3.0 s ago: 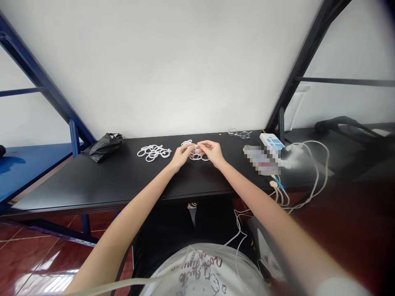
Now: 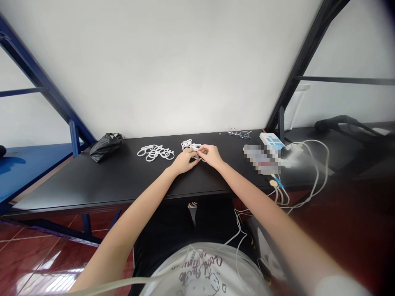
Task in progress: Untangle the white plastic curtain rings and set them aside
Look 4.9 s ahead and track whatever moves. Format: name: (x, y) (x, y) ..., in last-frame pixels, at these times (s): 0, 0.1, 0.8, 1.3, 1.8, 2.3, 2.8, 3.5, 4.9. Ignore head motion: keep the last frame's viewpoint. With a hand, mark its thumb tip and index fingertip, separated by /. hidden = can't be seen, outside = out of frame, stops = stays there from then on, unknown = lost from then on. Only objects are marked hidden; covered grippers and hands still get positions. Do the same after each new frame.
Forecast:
white plastic curtain ring: hidden hidden hidden hidden (200, 148) (201, 143) (197, 148) (193, 148) (191, 148)
left hand: (199, 160)/(199, 160) (199, 160)/(199, 161) (195, 150)/(195, 154) (195, 149)/(194, 152) (198, 155)/(196, 151) (197, 156)/(197, 154) (199, 155)/(197, 145) (194, 148)/(196, 149) (193, 147)/(192, 151)
right hand: (199, 153)/(197, 154) (199, 153)/(197, 154) (200, 145)/(199, 149) (197, 151)/(197, 150) (203, 149)/(199, 148) (203, 142)/(202, 142) (198, 145)/(198, 151) (195, 148)/(194, 148) (191, 152)/(191, 152)

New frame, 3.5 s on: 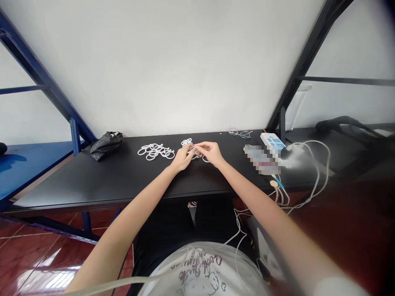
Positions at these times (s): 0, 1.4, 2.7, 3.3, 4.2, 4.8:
white plastic curtain ring: (193, 147) (192, 147) (190, 149) (172, 156) stops
left hand: (194, 147)/(196, 148) (194, 146)/(193, 151) (194, 148)/(193, 150) (170, 145)/(167, 148) (192, 155)/(193, 157) (191, 154)/(195, 155)
right hand: (195, 148)/(194, 148) (192, 152)/(191, 152) (193, 148)/(192, 149) (193, 160)/(192, 158) (195, 158)/(192, 155) (196, 159)/(195, 158)

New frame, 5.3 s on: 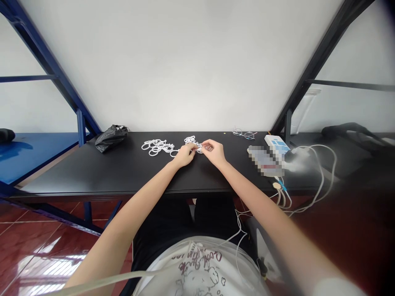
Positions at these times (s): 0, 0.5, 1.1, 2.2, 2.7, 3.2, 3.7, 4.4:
left hand: (194, 150)/(199, 150) (196, 152)/(199, 151) (196, 152)/(200, 150) (203, 152)/(202, 153) (201, 149)/(203, 147) (198, 145)/(199, 142) (194, 146)/(197, 145) (195, 147)/(195, 147)
right hand: (203, 148)/(201, 146) (206, 143)/(204, 142) (205, 141)/(205, 141) (202, 143)/(204, 144) (202, 142)/(204, 142) (212, 136)/(213, 138) (211, 136)/(212, 138) (206, 138)/(209, 141)

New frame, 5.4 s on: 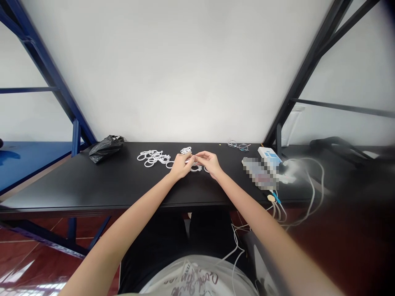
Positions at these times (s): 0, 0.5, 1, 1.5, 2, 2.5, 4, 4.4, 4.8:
white plastic curtain ring: (193, 158) (192, 157) (192, 157) (191, 157) (159, 152) hidden hidden hidden hidden
left hand: (194, 156)/(193, 163) (194, 154)/(193, 160) (193, 154)/(193, 162) (193, 156)/(192, 157) (166, 151)/(165, 152) (187, 159)/(186, 159) (173, 161)/(175, 161) (168, 160)/(171, 160) (183, 161)/(186, 160)

